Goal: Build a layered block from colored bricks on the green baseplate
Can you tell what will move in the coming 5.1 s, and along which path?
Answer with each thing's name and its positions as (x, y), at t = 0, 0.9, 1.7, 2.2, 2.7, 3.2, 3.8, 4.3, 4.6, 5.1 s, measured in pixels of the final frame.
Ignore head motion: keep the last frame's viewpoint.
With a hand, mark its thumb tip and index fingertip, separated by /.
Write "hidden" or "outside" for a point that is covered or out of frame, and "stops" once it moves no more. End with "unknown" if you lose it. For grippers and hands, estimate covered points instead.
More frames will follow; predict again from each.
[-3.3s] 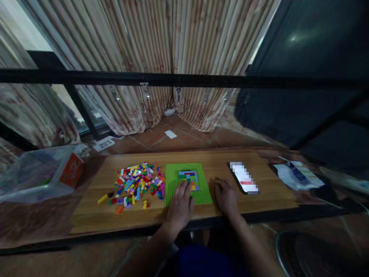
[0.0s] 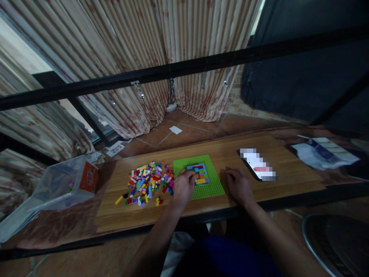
left hand: (194, 177)/(197, 176) (195, 174)/(195, 172) (199, 185)/(198, 172) (197, 180)/(197, 172) (196, 176)/(197, 173) (199, 176)/(196, 175) (200, 178)/(197, 172) stops

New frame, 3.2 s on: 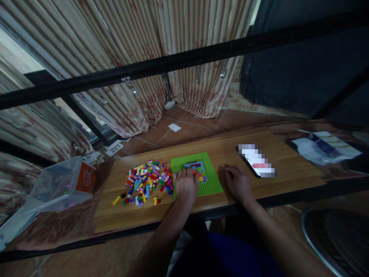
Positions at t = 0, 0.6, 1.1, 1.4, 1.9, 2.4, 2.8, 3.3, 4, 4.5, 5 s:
orange brick: hidden hidden hidden hidden hidden hidden hidden hidden (124, 187) (176, 194) (180, 190)
left hand: (196, 175)/(194, 174) (198, 176)/(195, 171) (196, 175)/(198, 175) (196, 176)/(198, 175) (196, 178)/(197, 177) (174, 194)/(173, 184) (134, 210)/(133, 204) (119, 200)/(119, 192) (130, 185)/(132, 181) (181, 195)/(180, 193) (184, 193)/(182, 189)

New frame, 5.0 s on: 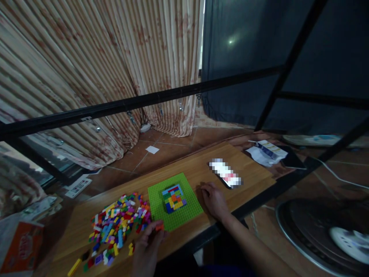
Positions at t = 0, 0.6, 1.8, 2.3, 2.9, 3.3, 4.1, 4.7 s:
orange brick: (159, 227) (164, 210) (170, 200) stops
left hand: (163, 229)/(162, 224) (165, 212)/(164, 206) (164, 200)/(162, 192) (168, 197)/(165, 191) (169, 197)/(164, 191) (167, 205)/(170, 200) (167, 203)/(169, 200) (150, 231)/(153, 218)

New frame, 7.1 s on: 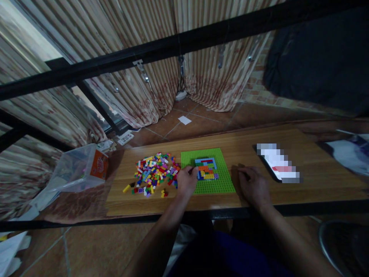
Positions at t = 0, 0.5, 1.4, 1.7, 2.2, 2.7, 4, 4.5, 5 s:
red brick: hidden hidden hidden hidden hidden (163, 171) (202, 173) (202, 173) hidden
left hand: (197, 168)/(198, 174) (197, 168)/(199, 174) (199, 175)/(200, 174) (199, 176)/(199, 173) (168, 177)/(169, 169) (163, 173)/(164, 170) (204, 176)/(206, 174) (202, 178)/(203, 173) (207, 186)/(205, 171)

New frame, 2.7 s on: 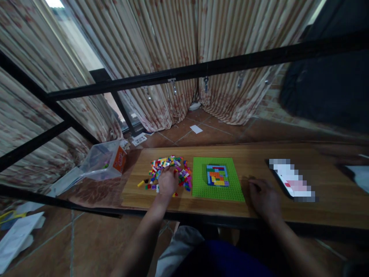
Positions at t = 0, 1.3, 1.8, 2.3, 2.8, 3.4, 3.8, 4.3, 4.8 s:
red brick: (175, 172) (213, 178) (212, 179) hidden hidden hidden (213, 179) stops
left hand: (176, 173)/(177, 170) (215, 181)/(217, 179) (213, 182)/(214, 178) (217, 191)/(216, 177) (217, 190)/(214, 176) (216, 191)/(212, 176) (191, 197)/(191, 183) (139, 190)/(138, 182) (141, 186)/(143, 183)

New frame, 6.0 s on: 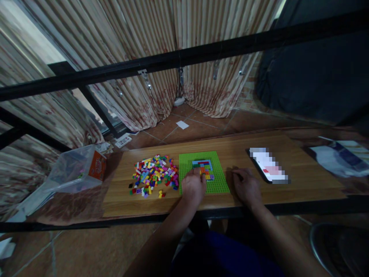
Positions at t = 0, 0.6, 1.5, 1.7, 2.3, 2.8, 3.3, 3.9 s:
small black brick: (131, 185) (131, 185) (131, 185) (131, 185) (131, 185) (131, 185) (130, 186) (140, 184)
left hand: (202, 176)/(201, 171) (201, 177)/(200, 174) (204, 187)/(200, 171) (205, 187)/(202, 172) (207, 187)/(202, 172) (176, 184)/(172, 172) (128, 189)/(131, 184) (142, 184)/(142, 183)

